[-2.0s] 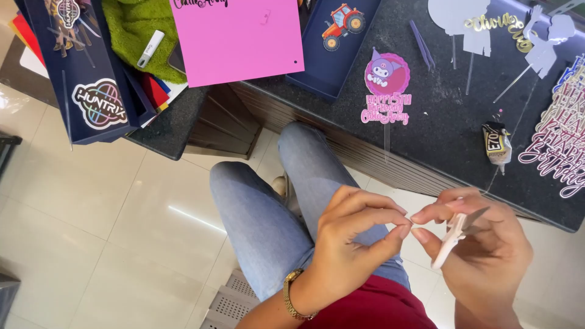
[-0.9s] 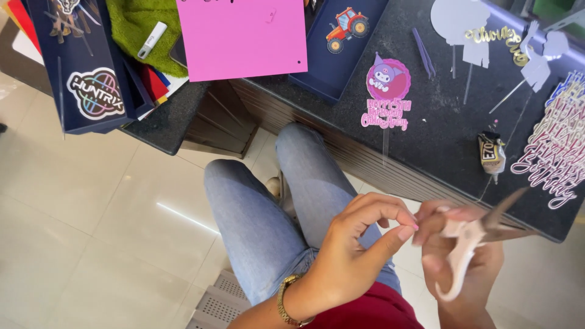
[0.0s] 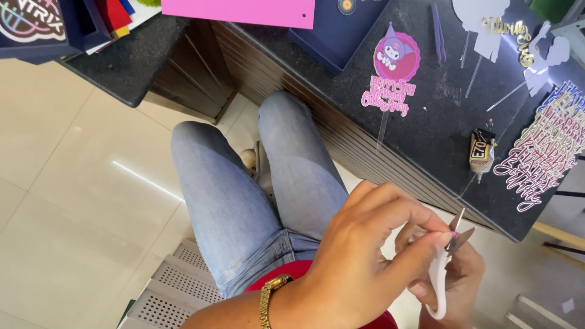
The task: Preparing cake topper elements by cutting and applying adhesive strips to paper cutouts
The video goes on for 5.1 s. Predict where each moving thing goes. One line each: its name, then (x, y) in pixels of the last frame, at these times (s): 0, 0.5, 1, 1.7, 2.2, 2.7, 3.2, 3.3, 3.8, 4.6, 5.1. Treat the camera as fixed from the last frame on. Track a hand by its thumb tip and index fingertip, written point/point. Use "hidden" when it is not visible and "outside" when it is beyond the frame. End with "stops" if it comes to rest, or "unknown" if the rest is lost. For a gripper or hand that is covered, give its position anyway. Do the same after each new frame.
pale pink-handled scissors: (441, 259) (445, 264) (443, 266) (443, 271) (474, 248) (464, 251) (472, 258) (465, 261) (444, 263) (433, 254) (421, 265)
tiny pink paper cutout: (454, 235) (450, 233) (444, 237) (432, 244) (424, 242) (413, 235) (417, 235) (417, 236) (408, 237) (429, 239) (427, 236)
left hand: (446, 240)/(441, 234) (438, 238)/(440, 232) (432, 240)/(431, 241) (423, 243)/(423, 249) (415, 245)/(416, 244) (408, 237)/(407, 241) (411, 237)/(413, 234) (411, 240)/(415, 238) (404, 236)/(409, 240) (416, 239)/(415, 239) (417, 235)/(412, 235)
right hand: (410, 281)/(417, 254) (415, 285)/(421, 278) (422, 299)/(423, 276) (426, 304)/(431, 273) (434, 278)/(450, 227) (410, 246)/(452, 221) (419, 247)/(475, 228) (418, 249)/(474, 236) (407, 234)/(445, 240) (416, 292)/(400, 254) (396, 291)/(396, 285)

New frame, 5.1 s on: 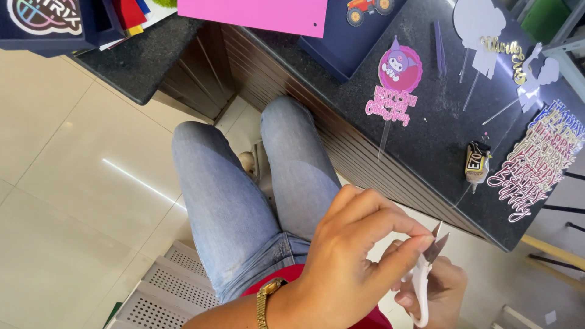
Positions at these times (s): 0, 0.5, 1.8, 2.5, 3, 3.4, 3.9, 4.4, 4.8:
pale pink-handled scissors: (422, 268) (427, 269) (432, 271) (435, 273) (436, 274) (434, 276) (495, 279) (469, 264) (493, 239)
tiny pink paper cutout: (434, 238) (431, 238) (436, 241) (437, 242) (432, 245) (427, 247) (427, 258) (412, 252) (414, 254)
left hand: (424, 236)/(420, 237) (424, 237)/(421, 238) (427, 238)/(422, 249) (427, 241)/(424, 250) (426, 242)/(422, 251) (423, 246)/(417, 257) (424, 261)/(423, 262) (409, 252)/(405, 257) (411, 256)/(409, 260)
right hand: (399, 292)/(397, 287) (403, 294)/(406, 286) (402, 291)/(396, 247) (407, 299)/(401, 256) (416, 302)/(409, 271) (418, 307)/(420, 292) (442, 286)/(472, 250) (413, 259)/(449, 242) (440, 246)/(463, 225)

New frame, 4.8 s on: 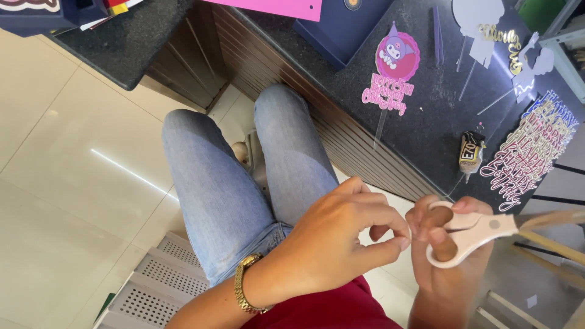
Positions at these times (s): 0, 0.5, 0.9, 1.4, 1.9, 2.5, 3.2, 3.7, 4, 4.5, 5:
pale pink-handled scissors: (486, 226) (471, 259) (468, 266) (457, 258) (458, 254) (443, 260) (465, 254) (480, 259) (479, 236) (536, 204) outside
purple tweezers: (438, 36) (438, 36) (438, 36) (438, 36) (438, 36) (438, 36) (438, 36) (438, 36) (438, 36) (477, 69) (551, 132)
tiny pink paper cutout: (409, 241) (411, 236) (417, 235) (410, 229) (406, 230) (402, 237) (420, 238) (419, 238) (430, 211) hidden hidden
left hand: (406, 244)/(404, 248) (411, 239)/(407, 242) (413, 236)/(412, 238) (406, 228)/(407, 236) (399, 223)/(406, 238) (396, 236)/(398, 246) (414, 239)/(417, 244) (419, 238)/(419, 242) (433, 213)/(435, 214) (425, 45)/(425, 54) (532, 142)/(540, 132)
right hand: (434, 233)/(457, 212) (412, 244)/(452, 233) (415, 240)/(461, 240) (403, 232)/(448, 231) (406, 232)/(448, 230) (406, 240)/(434, 232) (415, 249)/(427, 233) (417, 244)/(453, 232) (428, 217)/(457, 213) (487, 186)/(517, 184) (522, 179)/(551, 171)

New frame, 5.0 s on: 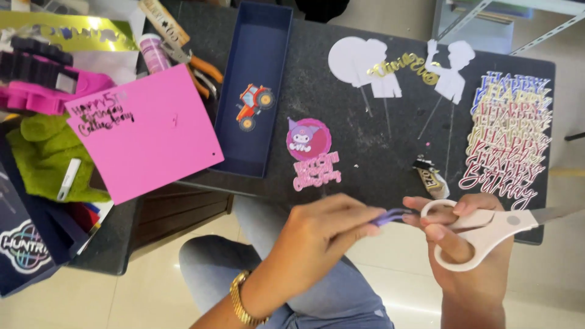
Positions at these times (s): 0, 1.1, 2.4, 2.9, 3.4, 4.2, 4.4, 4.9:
pale pink-handled scissors: (503, 224) (489, 270) (382, 295) (389, 296) (389, 296) (385, 299) (384, 300) (381, 304)
purple tweezers: (384, 218) (356, 282) (356, 291) (356, 295) (353, 294) (339, 297) (337, 298) (328, 303)
tiny pink paper cutout: hidden (398, 270) (382, 277) (385, 281) (382, 278) (369, 284) (367, 285) (360, 290)
left hand: (375, 231)/(385, 212) (344, 288)/(355, 278) (352, 298)/(352, 294) (357, 302)/(357, 298) (353, 300)/(354, 299) (338, 300)/(340, 300) (336, 299)/(339, 301) (327, 303)/(333, 306)
right hand: (431, 234)/(460, 211) (412, 276)/(431, 254) outside/(352, 296) (364, 326)/(359, 284) (366, 327)/(363, 286) (361, 328)/(364, 304) outside/(361, 303) outside/(355, 301)

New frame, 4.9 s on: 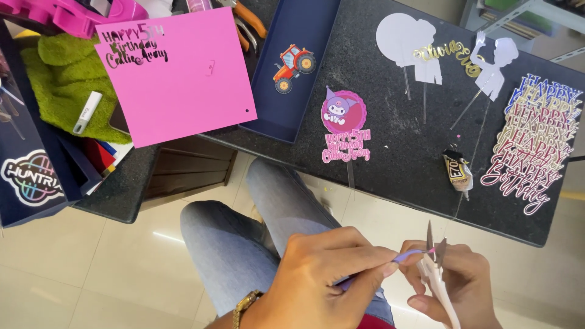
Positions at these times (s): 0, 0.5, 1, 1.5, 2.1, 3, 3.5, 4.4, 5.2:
pale pink-handled scissors: (431, 271) (428, 275) (427, 279) outside outside outside (549, 264) (469, 266) (479, 286)
purple tweezers: (399, 259) (388, 261) (386, 266) outside outside (364, 249) (402, 144) (395, 155) (395, 155)
tiny pink paper cutout: (431, 250) (420, 255) (419, 261) (421, 309) outside hidden hidden (430, 235) (417, 263)
left hand: (391, 261)/(399, 264) (380, 260)/(392, 266) (377, 265)/(388, 270) outside outside (361, 265)/(367, 252) (408, 154)/(401, 147) (426, 236)/(428, 237) (409, 264)/(416, 268)
right hand: (409, 299)/(400, 268) (406, 302)/(396, 267) (405, 307)/(397, 273) outside/(458, 313) outside (453, 317)/(501, 319) (484, 251)/(525, 245) (430, 238)/(459, 240) (423, 269)/(456, 261)

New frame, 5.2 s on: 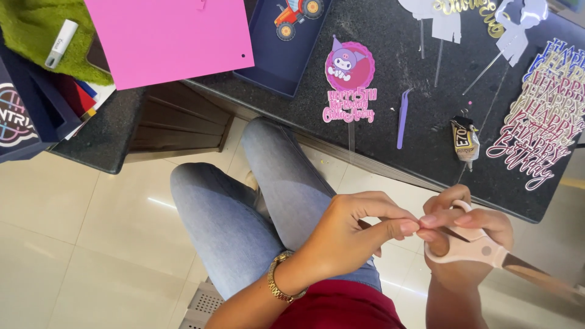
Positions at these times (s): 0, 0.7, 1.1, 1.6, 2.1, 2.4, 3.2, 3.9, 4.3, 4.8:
pale pink-handled scissors: (483, 249) (483, 262) (481, 253) (471, 241) (505, 214) (517, 210) (565, 253) (577, 288) (578, 288) (572, 287)
purple tweezers: (402, 119) (402, 119) (402, 119) (402, 119) (402, 119) (405, 97) (435, 254) (428, 276) stops
tiny pink paper cutout: (419, 225) (420, 228) (420, 219) (418, 215) hidden hidden hidden (456, 264) stops
left hand: (412, 224)/(419, 228) (411, 228)/(415, 230) (412, 218)/(419, 220) (412, 216)/(420, 216) (414, 140)/(398, 145) (401, 103)/(404, 114) (429, 269)/(434, 249) (421, 283)/(428, 267) (423, 285)/(433, 273) (416, 280)/(428, 271)
right hand: (424, 232)/(461, 225) (423, 234)/(462, 232) (427, 224)/(463, 224) (420, 220)/(456, 215) (453, 198)/(494, 195) (469, 197)/(504, 195) (463, 249)/(510, 228) (460, 269)/(513, 252) (461, 272)/(511, 254) (457, 270)/(508, 253)

